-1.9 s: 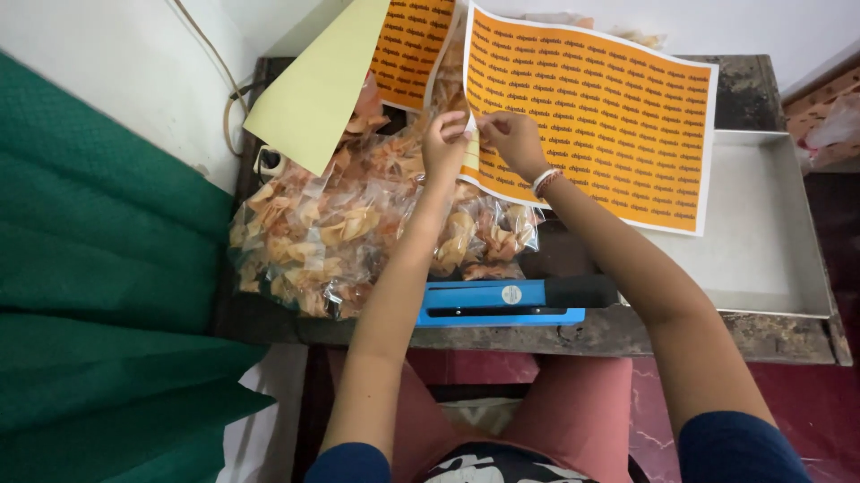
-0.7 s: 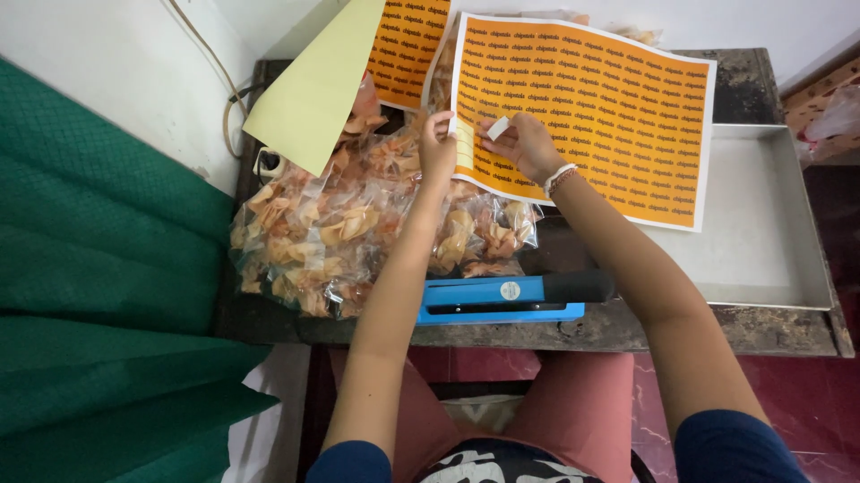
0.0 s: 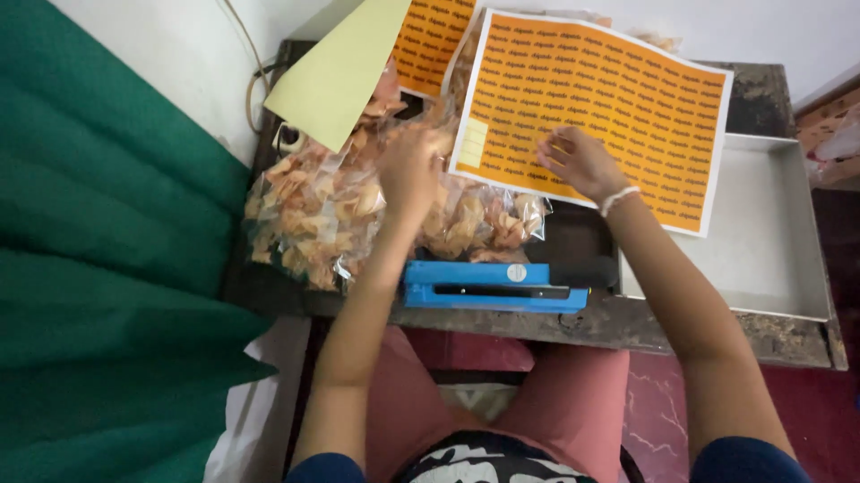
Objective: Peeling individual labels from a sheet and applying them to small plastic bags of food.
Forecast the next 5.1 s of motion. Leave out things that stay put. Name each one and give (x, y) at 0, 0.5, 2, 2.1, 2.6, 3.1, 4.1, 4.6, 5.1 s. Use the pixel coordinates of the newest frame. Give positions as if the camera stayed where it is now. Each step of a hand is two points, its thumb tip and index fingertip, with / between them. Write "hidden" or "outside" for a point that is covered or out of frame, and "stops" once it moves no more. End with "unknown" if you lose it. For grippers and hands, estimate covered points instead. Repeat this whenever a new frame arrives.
small orange sticker label: (550, 140) hidden (556, 181) (555, 180) (538, 189) (522, 192) stops
small clear bag of chips: hidden hidden (511, 189) (511, 189) (511, 199) (515, 209) stops
left hand: (437, 158)/(432, 136) (382, 205)/(366, 180) (513, 187)/(504, 176) (505, 184)/(505, 181) (505, 188)/(511, 191) (506, 192)/(514, 191) (508, 195)/(513, 178) (513, 194)/(515, 180) (509, 190)/(504, 174)
right hand: (558, 131)/(555, 135) (636, 156)/(631, 162) (566, 183)/(560, 176) (567, 184)/(560, 178) (553, 190)/(546, 180) (532, 190)/(536, 173) (524, 191)/(532, 177) (526, 193)/(528, 179) (551, 198)/(537, 174)

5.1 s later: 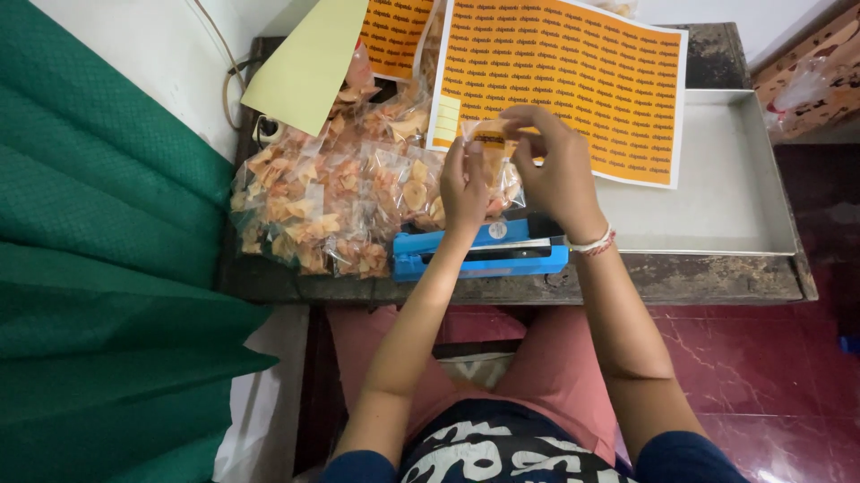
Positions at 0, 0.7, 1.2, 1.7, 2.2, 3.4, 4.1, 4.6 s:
small orange sticker label: (490, 140) (495, 143) (500, 145) (497, 145) (504, 148) (509, 156) (510, 153) (497, 151)
small clear bag of chips: (492, 161) (496, 167) (502, 171) (501, 171) (503, 173) (502, 181) (505, 177) (495, 174)
left hand: (482, 143)/(477, 132) (480, 150)/(489, 148) (485, 154)/(493, 155) (483, 152)/(489, 137) (501, 146)/(492, 137) (504, 151)/(501, 146) (505, 146)/(503, 141) (483, 142)/(485, 139)
right hand: (520, 141)/(504, 117) (495, 152)/(514, 127) (496, 145)/(502, 148) (515, 139)/(508, 145) (506, 137)/(501, 141) (534, 132)/(532, 137) (551, 128)/(543, 139) (574, 121)/(570, 130)

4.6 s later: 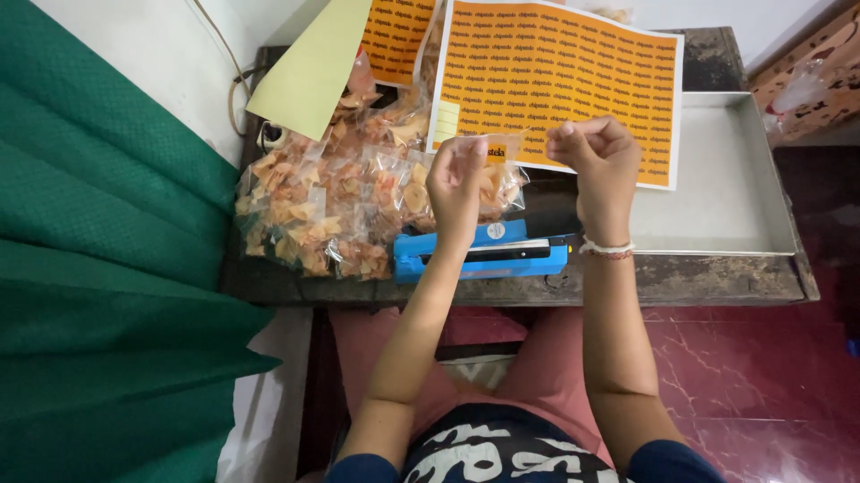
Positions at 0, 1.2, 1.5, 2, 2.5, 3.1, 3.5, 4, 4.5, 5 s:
orange label sheet: (556, 89) (556, 89) (556, 89) (556, 89) (556, 89) (556, 89) (567, 78) (585, 17) (592, 22) (596, 36)
small orange sticker label: (493, 152) (515, 159) (516, 160) (529, 162) (536, 159) (710, 174) (670, 180) (623, 149) (667, 91) hidden
small clear bag of chips: (492, 174) (508, 183) (509, 183) (523, 185) (531, 181) (684, 195) (655, 201) (619, 168) (661, 111) (659, 120)
left hand: (479, 143)/(482, 140) (512, 152)/(507, 149) (513, 153)/(506, 151) (518, 160)/(517, 151) (507, 150)/(520, 134) (528, 171)/(535, 157) (555, 150)/(574, 145) (617, 37)/(629, 28) (624, 39)/(624, 35) (617, 66)/(618, 62)
right hand: (569, 121)/(565, 131) (527, 150)/(530, 141) (527, 151)/(527, 145) (539, 153)/(538, 148) (562, 151)/(564, 151) (724, 184)/(718, 189) (689, 182)/(683, 184) (641, 150)/(636, 150) (672, 103)/(661, 107) (710, 98)/(685, 97)

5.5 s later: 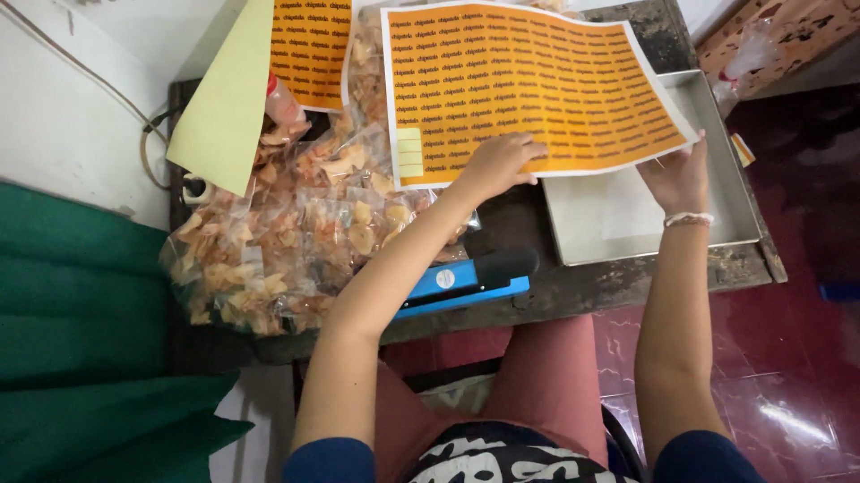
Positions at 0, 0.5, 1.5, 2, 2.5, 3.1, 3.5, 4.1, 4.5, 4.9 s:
orange label sheet: (524, 91) (512, 96) (532, 97) (527, 99) (524, 99) (525, 101) (526, 104) stops
left hand: (534, 174)/(542, 152) (404, 127)/(396, 115) (420, 132)/(401, 111) (422, 132)/(402, 110) (421, 133)/(401, 109) (419, 130)/(397, 108) (410, 131)/(373, 102) (410, 136)/(372, 101) (414, 134)/(377, 104) (412, 131)/(385, 102)
right hand: (703, 131)/(664, 119) (665, 133)/(668, 127) (425, 136)/(420, 125) (420, 131)/(417, 125) (420, 132)/(416, 129) stops

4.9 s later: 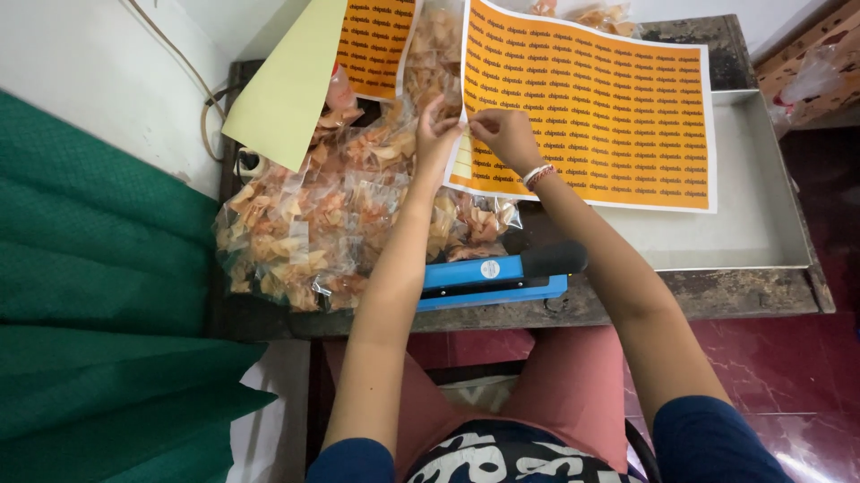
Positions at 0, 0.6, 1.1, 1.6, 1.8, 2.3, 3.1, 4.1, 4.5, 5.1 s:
left hand: (467, 123)/(443, 93) (468, 113)/(466, 118) (470, 114)/(467, 120) (470, 114)/(469, 117) (469, 112)/(467, 116) (468, 114)/(469, 117) (466, 113)/(468, 122) (468, 114)/(466, 117) stops

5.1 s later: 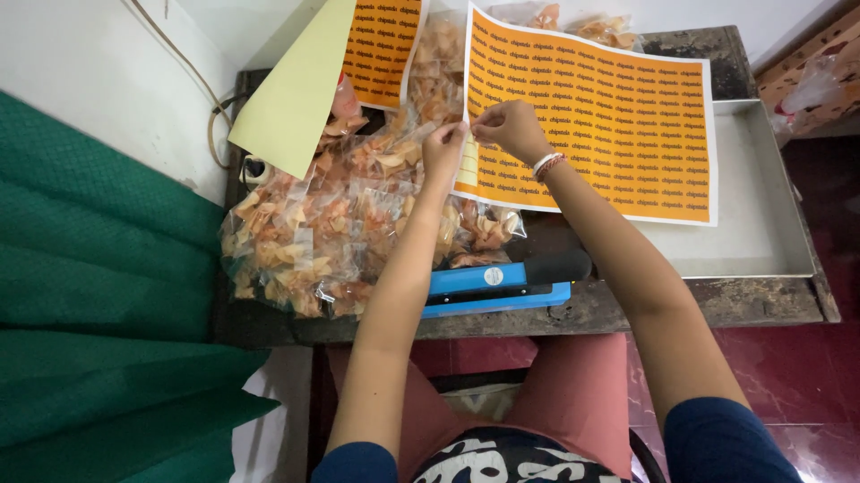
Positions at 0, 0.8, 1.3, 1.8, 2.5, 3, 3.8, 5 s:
small orange sticker label: (472, 131) (472, 132) (471, 130) (473, 125) (483, 125) (484, 131) (496, 105) (506, 139)
left hand: (468, 124)/(469, 123) (471, 126)/(470, 127) (469, 124)/(467, 125) (458, 125)/(458, 125) (449, 128)/(449, 125) (438, 117)/(433, 104) (489, 107)/(474, 85) (376, 179)/(377, 170)
right hand: (475, 131)/(472, 128) (473, 129)/(473, 131) (474, 129)/(472, 130) (481, 128)/(475, 131) (494, 120)/(486, 129) (497, 117)/(493, 127) (514, 100)/(507, 103) (522, 135)/(521, 116)

